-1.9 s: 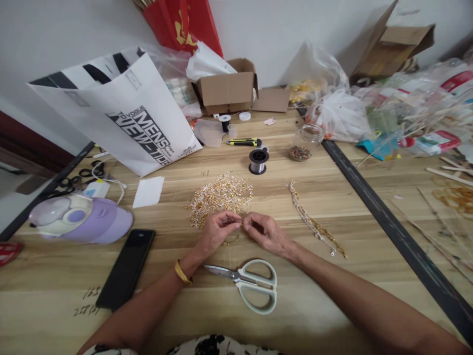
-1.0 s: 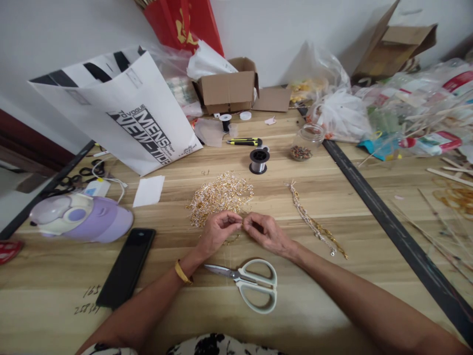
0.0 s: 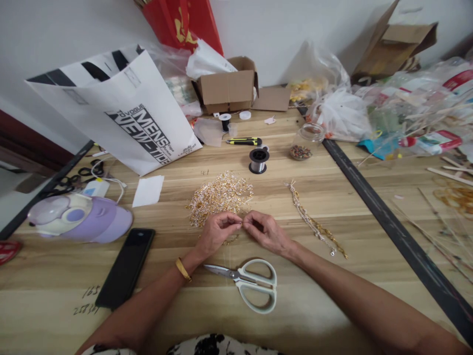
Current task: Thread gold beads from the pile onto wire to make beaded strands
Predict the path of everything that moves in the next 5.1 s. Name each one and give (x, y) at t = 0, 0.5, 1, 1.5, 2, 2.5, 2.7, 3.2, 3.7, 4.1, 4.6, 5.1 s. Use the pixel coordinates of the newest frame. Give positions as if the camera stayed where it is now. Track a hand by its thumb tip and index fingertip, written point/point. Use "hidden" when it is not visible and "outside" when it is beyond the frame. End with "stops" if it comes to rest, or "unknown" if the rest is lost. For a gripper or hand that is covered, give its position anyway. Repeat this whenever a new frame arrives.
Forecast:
thin wire strung with gold beads: (232, 238) (232, 238) (232, 238) (232, 238) (232, 238) (232, 238) (232, 238) (231, 238) (229, 241) (226, 242) (217, 245) (213, 244)
left hand: (243, 227)/(243, 223) (243, 227)/(242, 222) (243, 227)/(242, 224) (244, 224)/(242, 225) (244, 223)/(243, 226) (244, 222)/(241, 227) (244, 222)/(241, 227) (241, 219)/(240, 223) (235, 214)/(237, 218) (226, 208)/(227, 213) (206, 200)/(203, 208) (186, 210)/(184, 217)
right hand: (245, 225)/(245, 229) (245, 225)/(246, 229) (245, 224)/(246, 228) (245, 224)/(246, 229) (245, 225)/(247, 230) (245, 225)/(246, 229) (246, 223)/(247, 230) (247, 223)/(243, 224) (243, 236)/(239, 233) (240, 236)/(235, 238) stops

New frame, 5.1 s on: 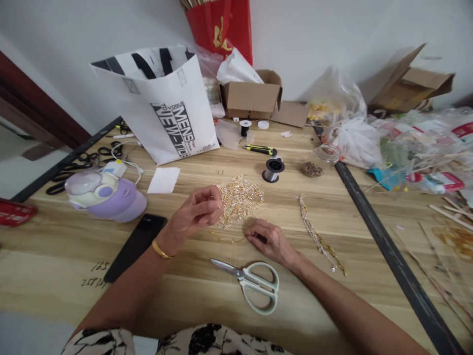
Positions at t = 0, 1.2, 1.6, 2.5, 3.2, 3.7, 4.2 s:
thin wire strung with gold beads: (230, 240) (234, 239) (234, 237) (236, 234) (236, 235) (242, 239) (236, 235)
left hand: (220, 204)/(215, 211) (241, 211)/(236, 214) (245, 216)/(241, 221) (249, 225)/(242, 227) (247, 228)/(243, 230) (248, 234)/(249, 237) (243, 224)/(243, 226)
right hand: (250, 236)/(247, 239) (251, 232)/(249, 235) (255, 230)/(253, 233) (279, 207)/(278, 213) (280, 208)/(280, 201) (256, 230)/(247, 224) (269, 232)/(265, 235)

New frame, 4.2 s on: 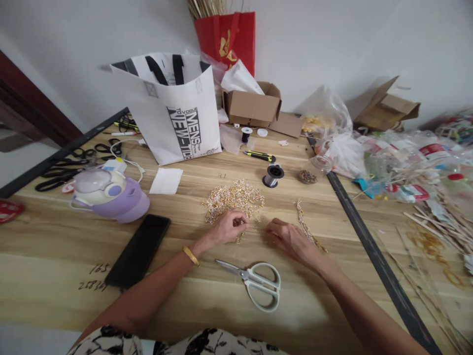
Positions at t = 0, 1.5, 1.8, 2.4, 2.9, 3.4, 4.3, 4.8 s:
left hand: (247, 225)/(247, 228) (241, 229)/(242, 231) (242, 230)/(241, 233) (242, 231)/(241, 234) (242, 228)/(243, 232) (242, 231)/(243, 233) (243, 227)/(245, 229) (244, 235)/(243, 237)
right hand: (271, 234)/(267, 237) (250, 221)/(248, 223) (249, 221)/(248, 220) (252, 220)/(249, 223) (250, 224)/(247, 227) (250, 226)/(247, 228) (252, 221)/(250, 225) (251, 222)/(250, 225)

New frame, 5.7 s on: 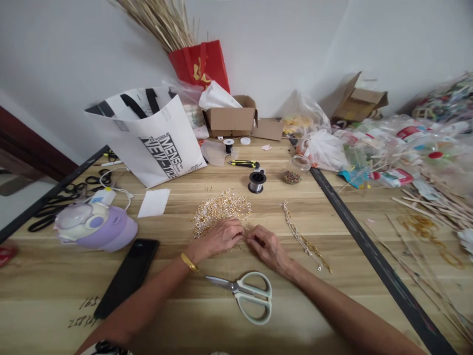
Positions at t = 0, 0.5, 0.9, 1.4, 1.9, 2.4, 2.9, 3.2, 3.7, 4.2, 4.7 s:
left hand: (243, 236)/(241, 240) (248, 215)/(248, 218) (250, 217)/(248, 222) (250, 218)/(248, 222) (249, 217)/(247, 221) (248, 215)/(247, 218) (250, 216)/(245, 221) (249, 216)/(245, 221) (242, 217)/(244, 220) (240, 222)/(240, 224) (246, 236)/(245, 238)

